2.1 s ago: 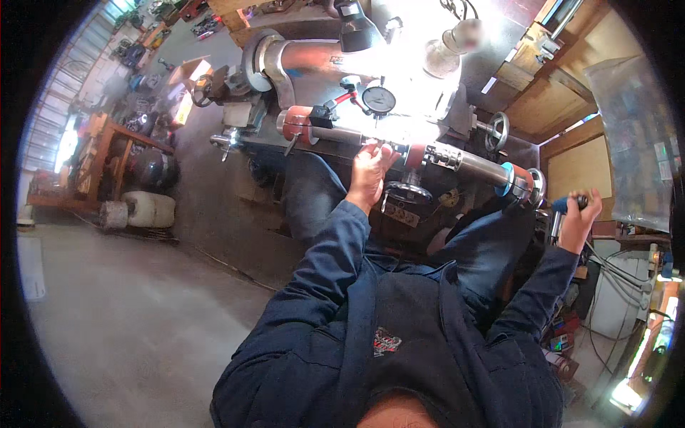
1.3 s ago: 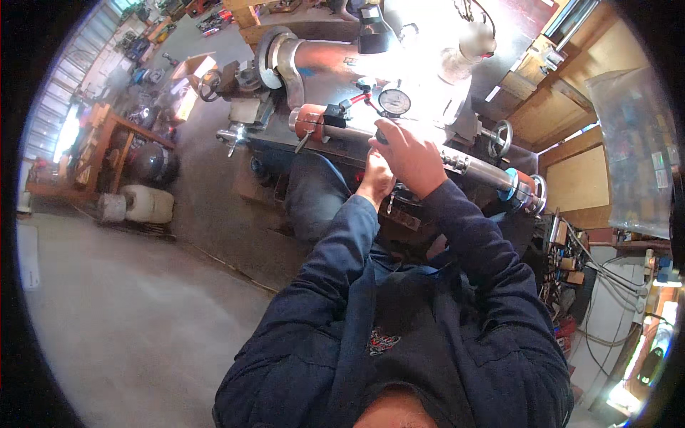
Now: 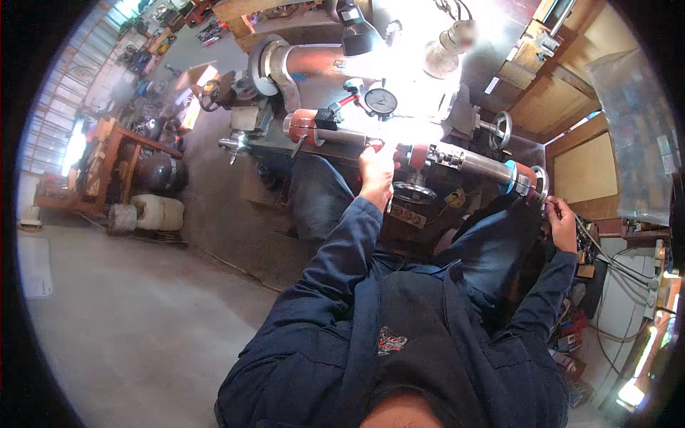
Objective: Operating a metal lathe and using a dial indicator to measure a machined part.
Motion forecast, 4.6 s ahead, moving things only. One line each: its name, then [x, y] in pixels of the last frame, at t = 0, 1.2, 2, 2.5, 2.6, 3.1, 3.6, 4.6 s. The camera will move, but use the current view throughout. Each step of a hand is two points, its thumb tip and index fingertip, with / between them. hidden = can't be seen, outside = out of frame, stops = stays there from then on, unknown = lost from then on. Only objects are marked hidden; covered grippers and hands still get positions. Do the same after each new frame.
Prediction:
blue and black handled hex key: hidden hidden hidden hidden hidden hidden [460, 132] [506, 177]
left hand: [391, 138]/[391, 141] [378, 150]/[378, 145] [376, 148]/[377, 142] [376, 149]/[377, 141] [376, 149]/[377, 141] [380, 148]/[381, 143] [390, 143]/[389, 138] [384, 144]/[386, 139]
right hand: [549, 202]/[549, 199] [538, 208]/[536, 211] [550, 170]/[545, 171] [536, 201]/[532, 206] [538, 205]/[534, 210] [553, 202]/[557, 203] [463, 138]/[470, 115] [516, 159]/[517, 147]

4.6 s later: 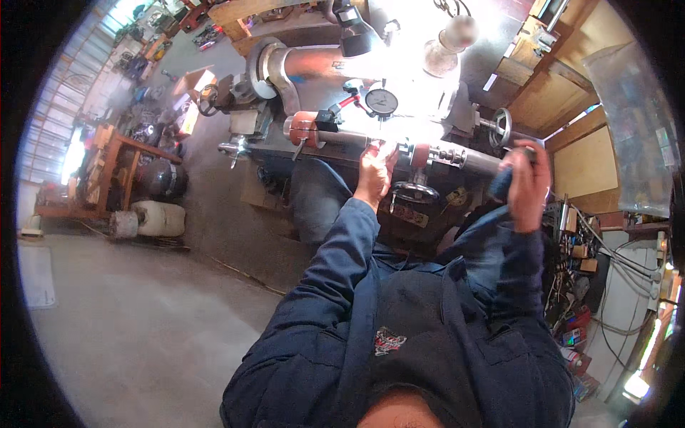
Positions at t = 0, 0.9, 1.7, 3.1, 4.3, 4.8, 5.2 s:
blue and black handled hex key: [508, 174] hidden hidden hidden hidden hidden [558, 161]
right hand: [517, 156]/[518, 143] [556, 174]/[552, 178] [540, 172]/[535, 169] [550, 196]/[545, 199] [535, 189]/[530, 191] [541, 201]/[539, 211] [561, 163]/[568, 149]

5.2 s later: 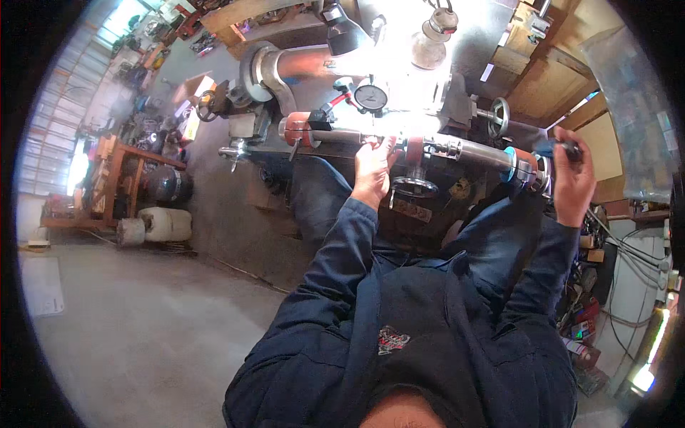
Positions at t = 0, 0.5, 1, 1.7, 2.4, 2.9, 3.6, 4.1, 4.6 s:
blue and black handled hex key: [557, 149] [386, 120] [366, 132] [557, 188] hidden hidden hidden hidden hidden
left hand: [390, 137]/[385, 136] [393, 140]/[390, 130] [384, 136]/[389, 128] [392, 139]/[387, 135] [351, 146]/[356, 158] [317, 164]/[314, 159] stops
right hand: [560, 150]/[567, 136] [382, 132]/[385, 109] [364, 146]/[362, 121] [556, 173]/[555, 168] [561, 169]/[554, 171] [548, 151]/[542, 154] [538, 184]/[536, 193] [553, 185]/[547, 187] [557, 159]/[551, 162]

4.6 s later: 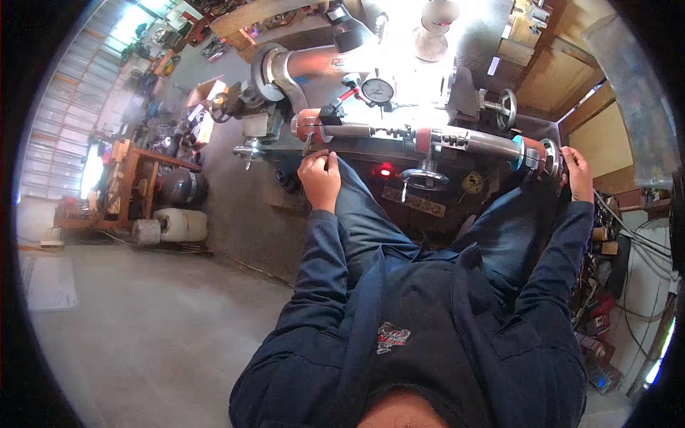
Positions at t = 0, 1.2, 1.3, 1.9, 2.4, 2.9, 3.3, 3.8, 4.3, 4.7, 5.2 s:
blue and black handled hex key: hidden hidden hidden [473, 115] [382, 118] [381, 121] [381, 123] [536, 165] hidden hidden hidden
left hand: [333, 156]/[330, 157] [333, 158]/[330, 157] [350, 156]/[347, 154] [407, 131]/[402, 127] [405, 141]/[400, 132] [402, 140]/[399, 131] [401, 140]/[403, 131] [395, 134]/[395, 131] [393, 130]/[396, 134] [373, 152]/[376, 157] [375, 157]/[379, 158]
right hand: [566, 148]/[560, 151] [553, 180]/[550, 189] [557, 181]/[553, 190] [485, 121]/[490, 96] [380, 133]/[379, 108] [381, 129]/[380, 109] [381, 131]/[381, 111] [537, 149]/[538, 146] [563, 172]/[562, 170] [565, 151]/[560, 154] [553, 150]/[547, 148]

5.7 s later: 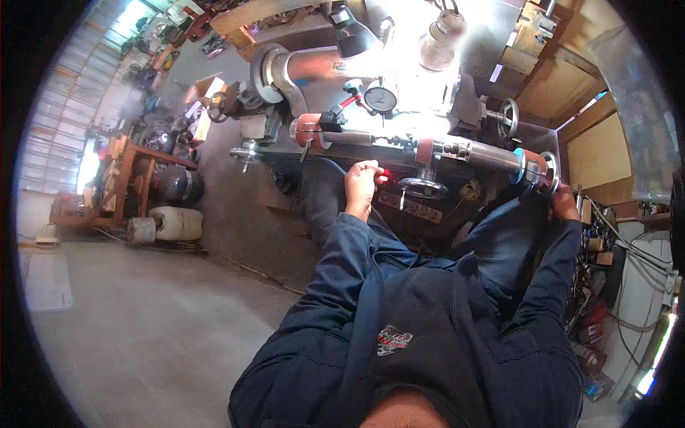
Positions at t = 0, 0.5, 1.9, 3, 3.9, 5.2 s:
left hand: [374, 164]/[377, 164] [374, 164]/[377, 164] [377, 166]/[378, 164] [313, 110]/[314, 126] [276, 155]/[291, 143] [268, 128]/[290, 112]
right hand: [548, 186]/[544, 191] [558, 189]/[555, 197] [564, 175]/[557, 180] [584, 250]/[589, 249] [281, 135]/[283, 131] [284, 129]/[292, 124]

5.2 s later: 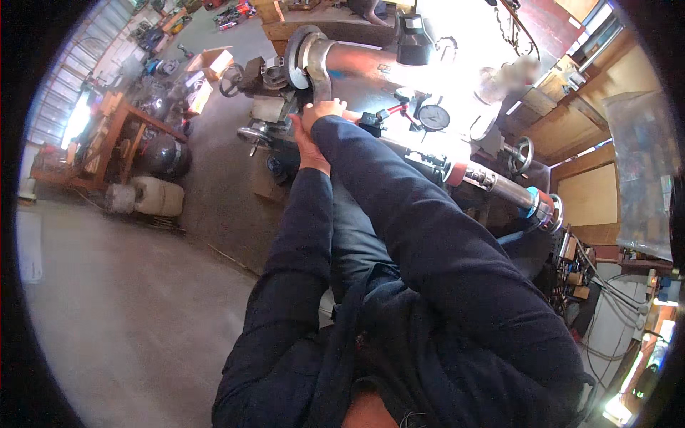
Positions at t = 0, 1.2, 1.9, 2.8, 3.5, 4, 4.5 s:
left hand: [290, 114]/[316, 103] [292, 125]/[294, 115] [297, 122]/[294, 114] [302, 129]/[307, 123] [299, 134]/[311, 135] [349, 177]/[366, 194] [320, 155]/[327, 156]
right hand: [304, 118]/[311, 114] [543, 330]/[543, 332] [545, 312]/[547, 312] [534, 348]/[533, 352] [564, 348]/[564, 350] [454, 226]/[447, 219] [334, 208]/[327, 203]

